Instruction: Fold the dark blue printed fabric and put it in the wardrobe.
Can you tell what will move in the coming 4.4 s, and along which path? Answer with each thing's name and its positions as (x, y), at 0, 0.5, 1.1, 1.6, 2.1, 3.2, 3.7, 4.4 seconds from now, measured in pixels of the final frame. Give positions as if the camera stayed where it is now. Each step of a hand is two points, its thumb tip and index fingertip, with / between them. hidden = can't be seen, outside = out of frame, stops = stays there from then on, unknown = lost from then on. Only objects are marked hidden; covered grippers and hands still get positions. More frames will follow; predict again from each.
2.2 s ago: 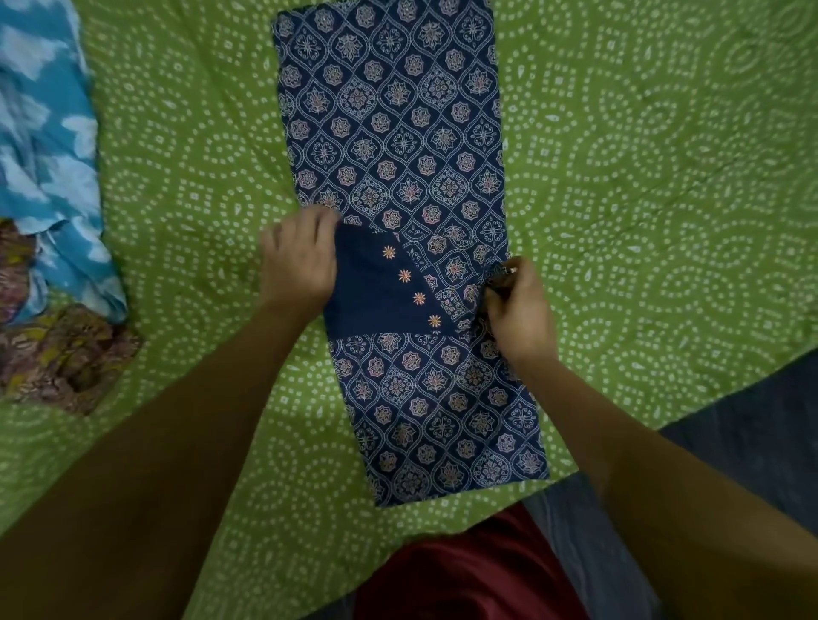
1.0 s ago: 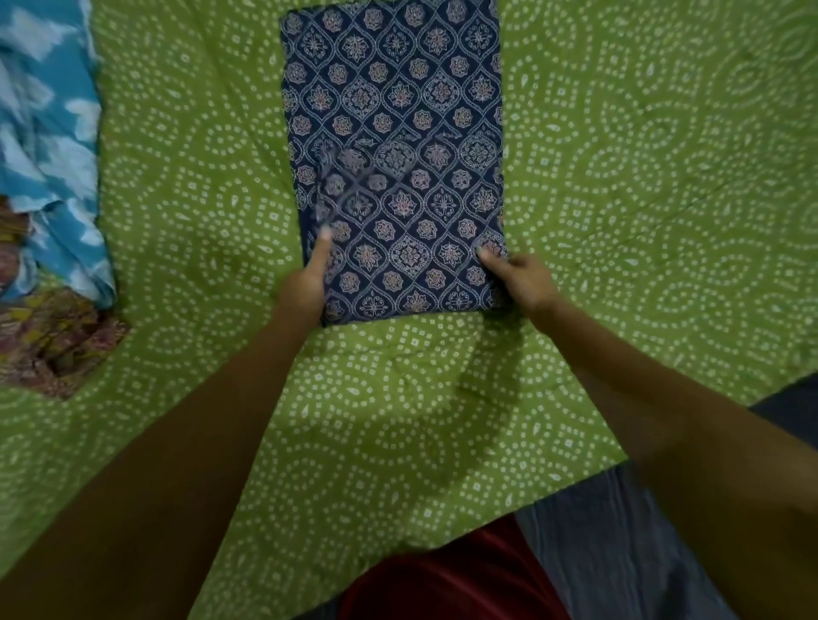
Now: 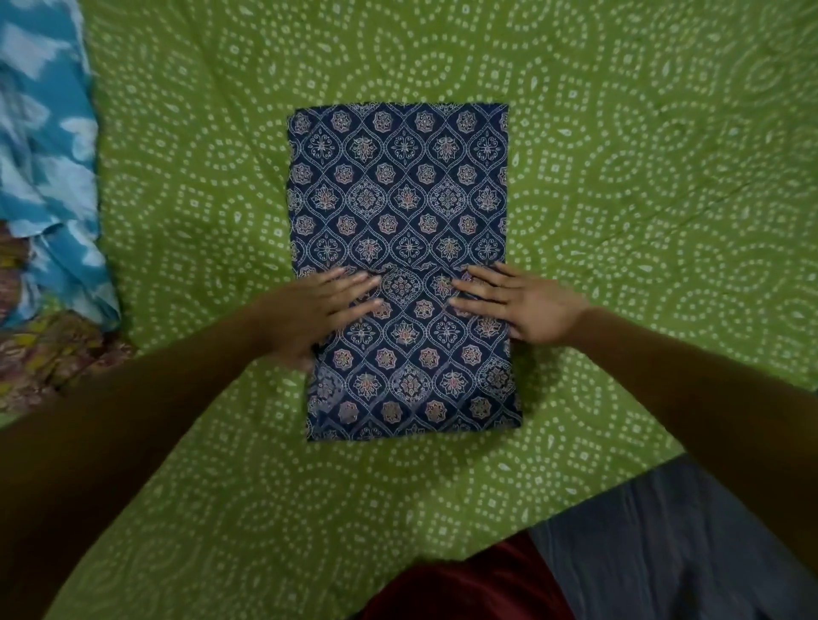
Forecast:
dark blue printed fabric: (403, 266) (398, 183) (400, 214) (403, 224) hidden hidden hidden hidden
left hand: (322, 355)/(378, 296) (336, 198)/(338, 218) (392, 192)/(369, 153) (344, 286)/(293, 245) (407, 503)/(412, 510) unknown
right hand: (501, 322)/(450, 295) (483, 214)/(490, 237) (408, 196)/(423, 155) (458, 240)/(492, 234) unknown

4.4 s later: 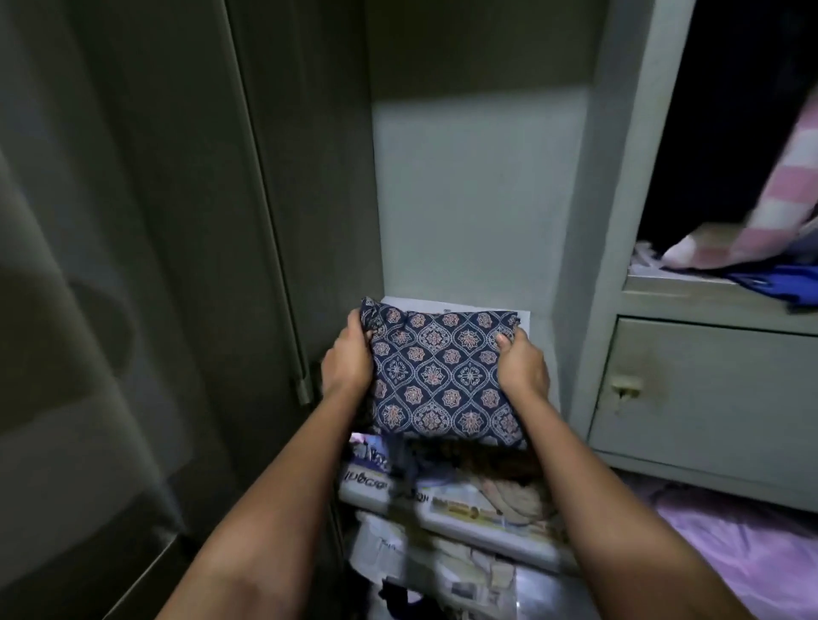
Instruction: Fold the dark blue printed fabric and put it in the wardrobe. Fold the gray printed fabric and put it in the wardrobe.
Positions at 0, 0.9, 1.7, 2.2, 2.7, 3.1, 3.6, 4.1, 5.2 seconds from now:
dark blue printed fabric: (441, 375) (449, 354) (417, 381) (417, 381) (417, 381) hidden hidden hidden hidden
left hand: (362, 328)/(357, 310) (452, 336)/(426, 318) (399, 344)/(403, 339) (456, 379)/(475, 375) unknown
right hand: (508, 333)/(518, 325) (467, 335)/(506, 328) (496, 388)/(514, 400) outside unknown

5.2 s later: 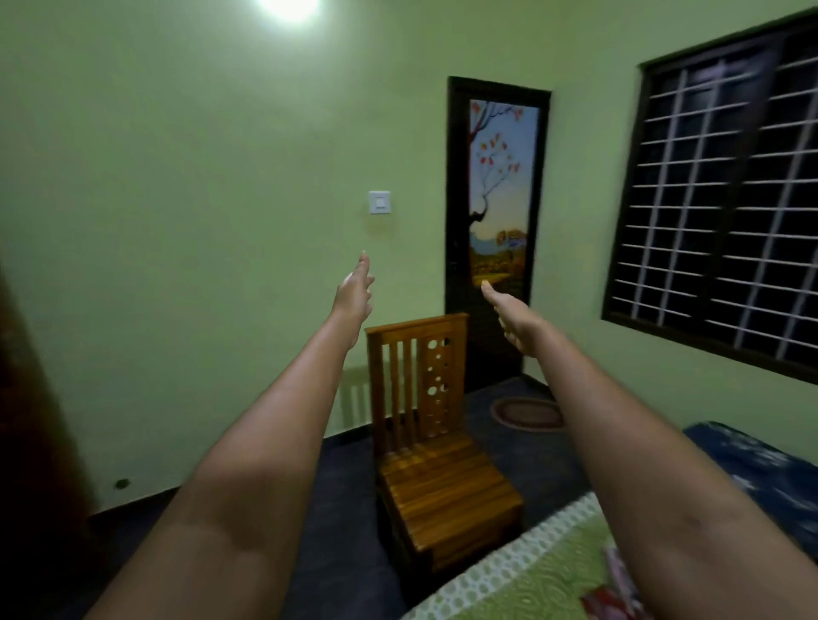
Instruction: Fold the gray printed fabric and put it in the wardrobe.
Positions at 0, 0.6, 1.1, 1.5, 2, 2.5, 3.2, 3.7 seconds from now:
gray printed fabric with pink trim: (709, 574) (709, 574) (709, 574) (702, 569) (703, 579) (690, 501) (748, 491) (730, 493)
left hand: (368, 256)/(369, 269) (613, 224)/(618, 237) (672, 386)/(666, 388) unknown
right hand: (481, 280)/(488, 292) (751, 277)/(781, 300) (744, 463)/(760, 489) (706, 596)/(717, 608) (691, 614)/outside (703, 476)/(704, 480) (785, 298)/(776, 309) (725, 486)/(718, 503)

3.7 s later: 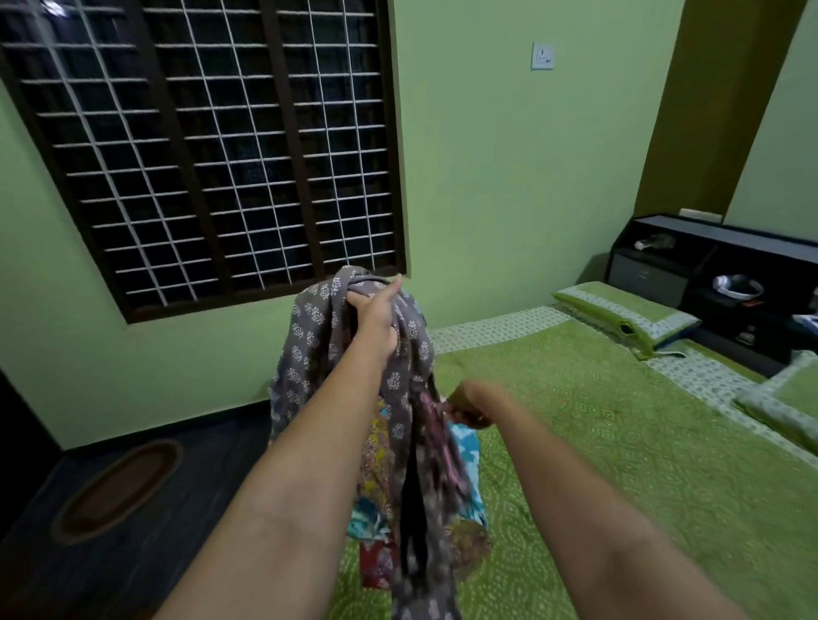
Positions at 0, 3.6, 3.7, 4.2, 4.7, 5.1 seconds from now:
gray printed fabric with pink trim: (403, 403) (413, 435) (413, 435) (424, 451) (439, 399) (403, 409)
right hand: (435, 407)/(448, 424) (430, 334)/(426, 343) (431, 335)/(425, 343) (474, 353)/(466, 368) (510, 269)/(500, 281) (503, 314)/(504, 311)

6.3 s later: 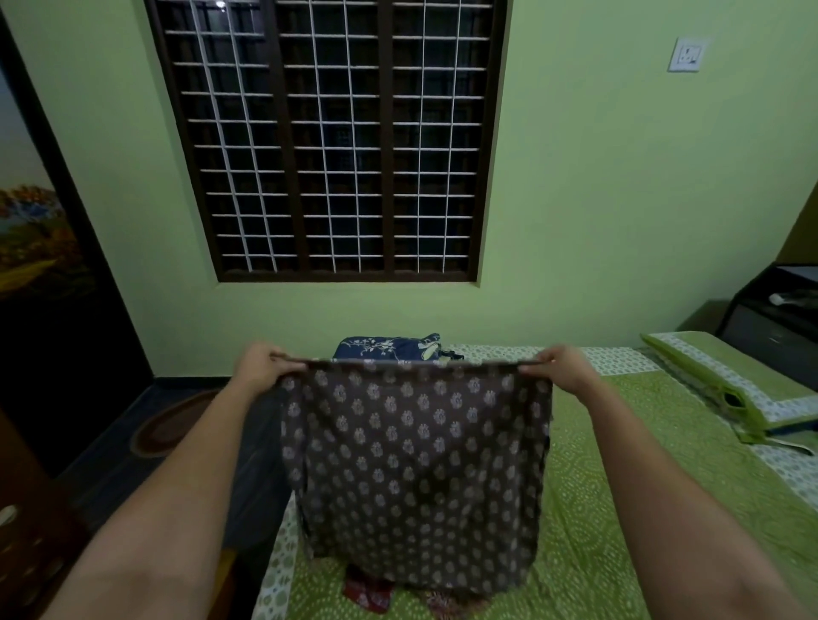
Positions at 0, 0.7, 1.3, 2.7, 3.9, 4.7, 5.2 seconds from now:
gray printed fabric with pink trim: (417, 470) (421, 305) (470, 371) outside (810, 442) (695, 577) outside
left hand: (305, 369)/(299, 370) (241, 167)/(258, 172) (464, 214)/(473, 207) (719, 460)/(713, 460) (738, 419)/(739, 421) outside outside
right hand: (517, 370)/(530, 376) (608, 192)/(605, 185) (457, 210)/(468, 209) outside outside outside outside

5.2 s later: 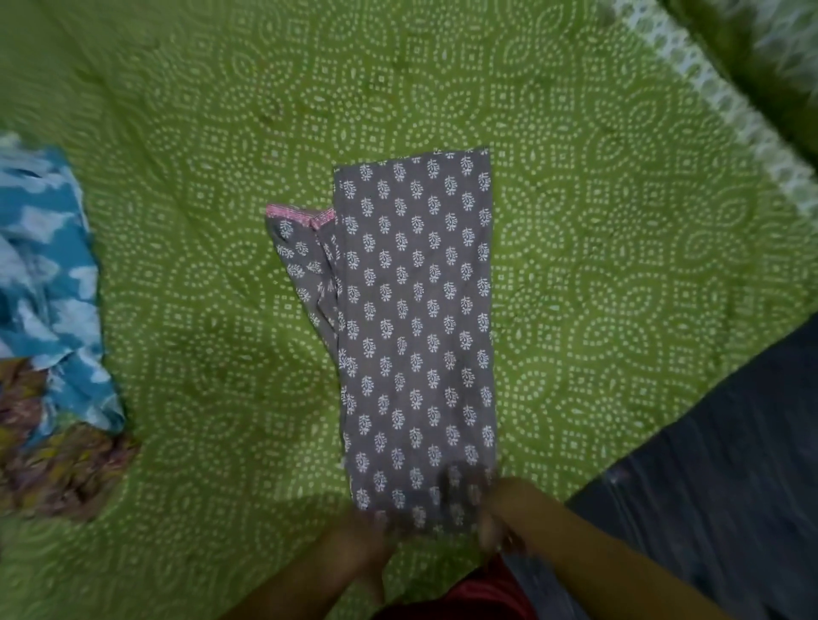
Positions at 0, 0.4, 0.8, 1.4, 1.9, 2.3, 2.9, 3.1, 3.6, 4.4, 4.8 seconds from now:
gray printed fabric with pink trim: (414, 339) (418, 329) (418, 329) (418, 329) (413, 337) (411, 334) (399, 342) (402, 344) (388, 356) (384, 342) (394, 348)
left hand: (393, 557)/(398, 521) (419, 296)/(399, 262) (412, 271)/(396, 225) (424, 404)/(415, 364) (323, 244)/(309, 270) (189, 281)/(162, 280) (203, 369)/(188, 350) (200, 402)/(185, 367) (162, 355)/(157, 343) (190, 379)/(187, 367) (187, 396)/(177, 399)
right hand: (483, 520)/(481, 483) (434, 307)/(446, 274) (440, 252)/(445, 214) (445, 368)/(462, 337) (440, 328)/(434, 315) (400, 344)/(395, 330) (321, 353)/(326, 335) (323, 302)/(327, 286) (315, 226)/(323, 215) (280, 396)/(260, 367) (289, 411)/(278, 393)

